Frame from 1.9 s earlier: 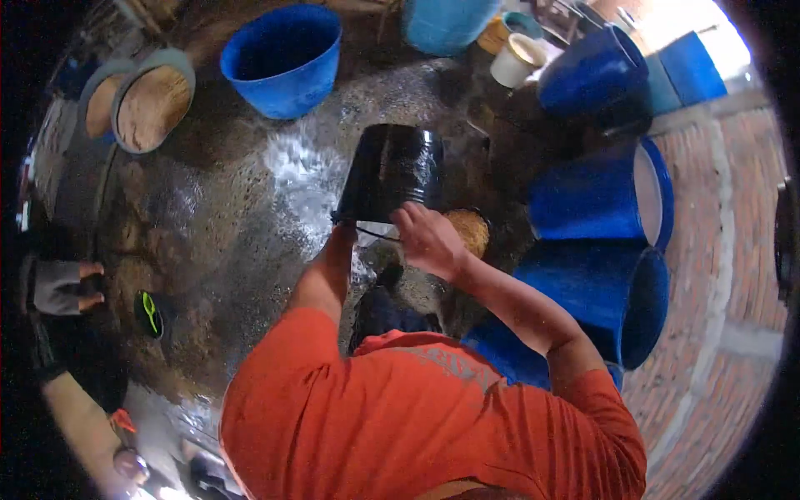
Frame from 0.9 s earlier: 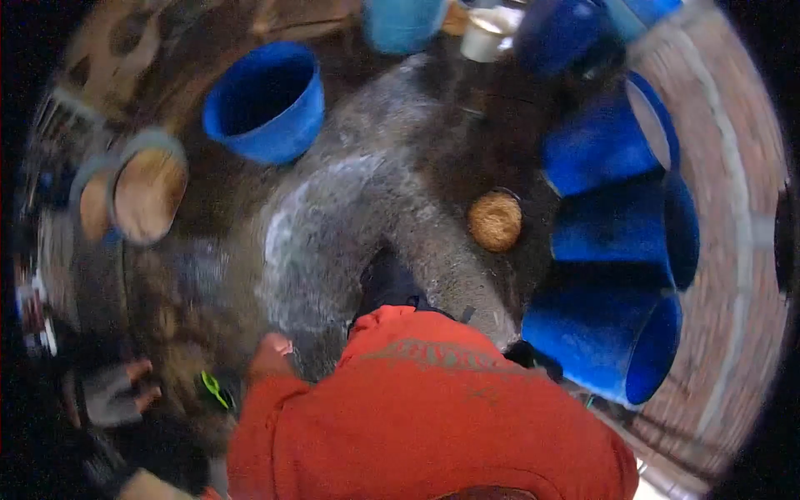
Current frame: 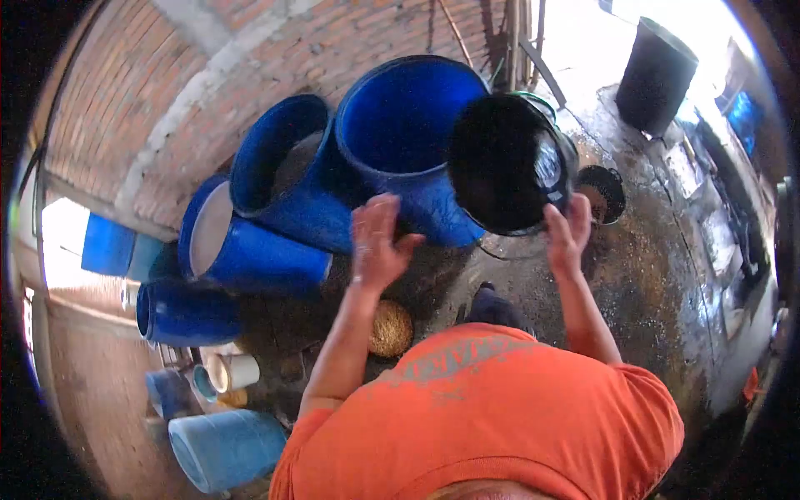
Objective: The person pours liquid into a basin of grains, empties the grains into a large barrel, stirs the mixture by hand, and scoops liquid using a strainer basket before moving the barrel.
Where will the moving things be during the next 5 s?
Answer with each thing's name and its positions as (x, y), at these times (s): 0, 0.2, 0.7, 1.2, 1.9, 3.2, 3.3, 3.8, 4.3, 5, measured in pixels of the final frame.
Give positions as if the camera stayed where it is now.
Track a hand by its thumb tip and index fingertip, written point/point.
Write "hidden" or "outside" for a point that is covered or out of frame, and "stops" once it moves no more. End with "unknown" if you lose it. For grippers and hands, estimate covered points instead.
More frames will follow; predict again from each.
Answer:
black bucket with wire handle: (510, 162) (448, 66) (442, 51) (466, 62) (532, 214) (463, 242) (463, 242) hidden hidden hidden
black two-handled basin: (389, 329) (389, 329) (389, 329) (389, 329) (389, 329) (389, 329) (389, 329) (389, 325) (384, 335) (214, 282)
left hand: (420, 235)/(398, 198) (494, 186)/(495, 147) (450, 130)/(457, 96) (438, 125)/(443, 94) (463, 156)/(444, 148) (346, 364)/(343, 367) (348, 366)/(347, 372) (402, 351)/(403, 356) (366, 367)/(368, 372) (170, 307)/(174, 307)
right hand: (550, 205)/(564, 200) (500, 121)/(517, 112) (448, 66)/(467, 66) (499, 76)/(510, 85) (538, 216)/(537, 220) (389, 293)/(395, 290) (374, 300)/(381, 296) (343, 309)/(341, 305) (353, 308)/(360, 305) (210, 223)/(212, 224)

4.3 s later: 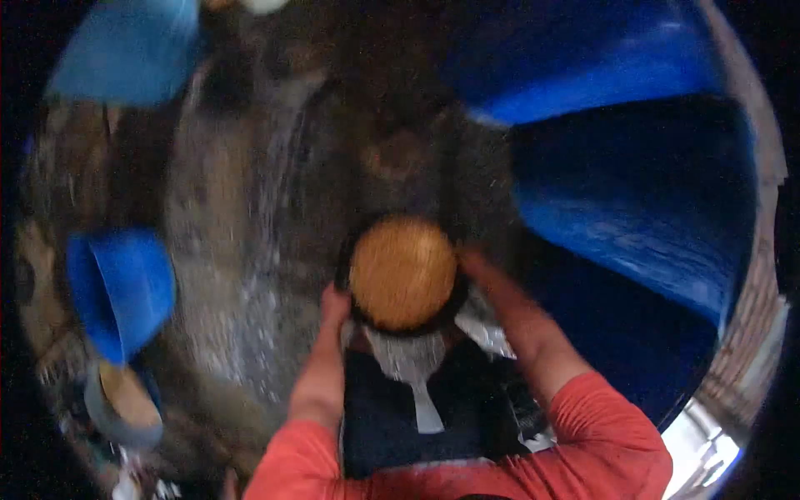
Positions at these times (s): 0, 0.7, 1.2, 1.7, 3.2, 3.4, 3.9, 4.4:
black two-handled basin: (402, 274) hidden hidden hidden hidden hidden (742, 233) (663, 216)

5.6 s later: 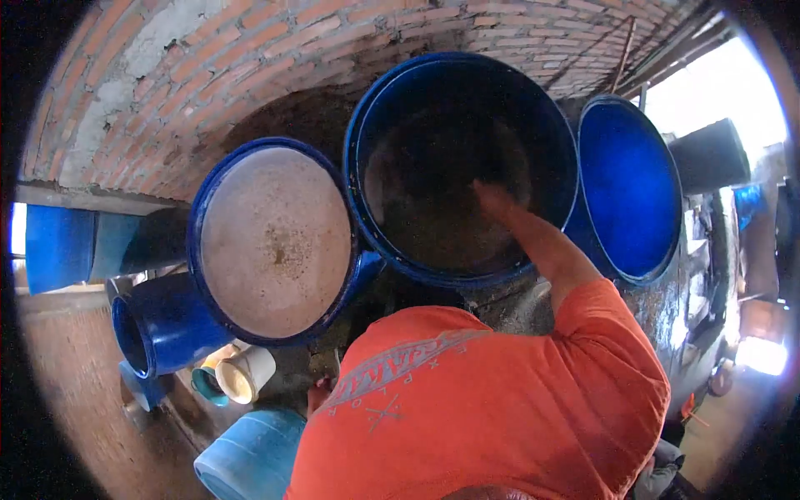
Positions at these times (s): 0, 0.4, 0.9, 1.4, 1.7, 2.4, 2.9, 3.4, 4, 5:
black two-handled basin: (450, 175) (444, 132) (501, 152) (582, 241) (526, 380) (563, 406) (598, 373) (642, 312) stops
left hand: (329, 373)/(329, 373) (306, 355)/(301, 351) (324, 365)/(324, 367) (377, 332)/(372, 333) (423, 345)/(412, 345) (681, 280)/(686, 262) (677, 266)/(682, 247) (673, 273)/(674, 252) (671, 252)/(658, 246) (670, 277)/(661, 267)
right hand: (476, 193)/(471, 180) (433, 157)/(422, 129) (531, 257)/(529, 230) (621, 397)/(624, 397) (544, 441)/(541, 440) (592, 445)/(585, 443) (643, 390)/(635, 392) (673, 344)/(665, 345) (658, 386)/(651, 390) (525, 468)/(517, 470)

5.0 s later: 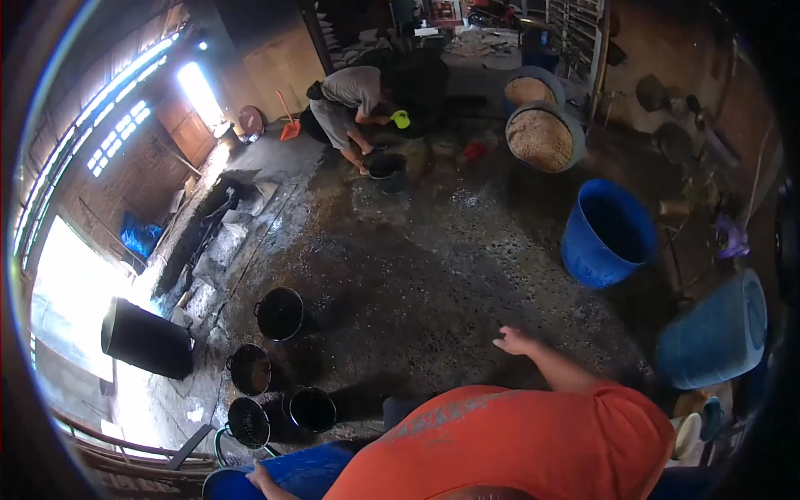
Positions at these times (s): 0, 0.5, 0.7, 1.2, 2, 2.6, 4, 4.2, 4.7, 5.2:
left hand: (248, 451)/(255, 463) (264, 466)/(270, 475) stops
right hand: (494, 340)/(502, 328) (562, 404)/(561, 392) (574, 421)/(569, 406) (539, 405)/(527, 391) (537, 407)/(523, 395) (540, 440)/(520, 402) (533, 431)/(519, 404) (534, 435)/(519, 404) (542, 438)/(523, 405) (547, 445)/(520, 409)

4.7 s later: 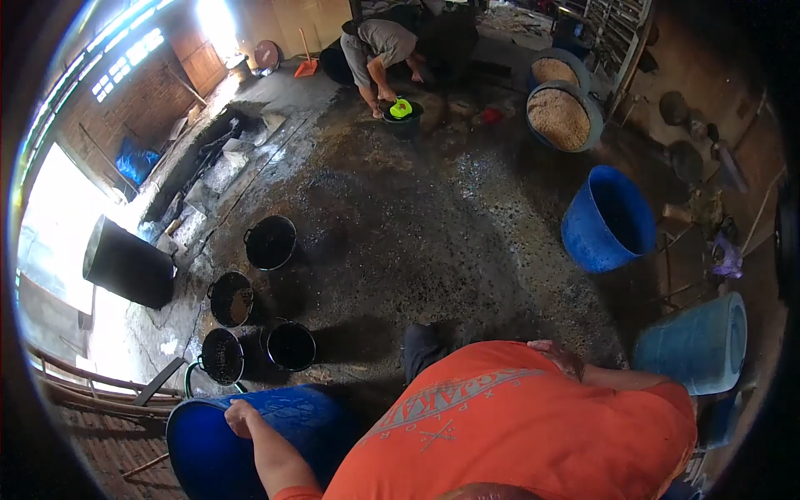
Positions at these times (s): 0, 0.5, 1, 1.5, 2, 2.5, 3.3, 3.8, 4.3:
right hand: (549, 388)/(533, 349) (551, 398)/(532, 351) (547, 395)/(532, 349) (547, 393)/(531, 346) (545, 388)/(530, 347) (548, 397)/(531, 348) (545, 393)/(532, 346) (544, 389)/(532, 349) (528, 367)/(522, 332)

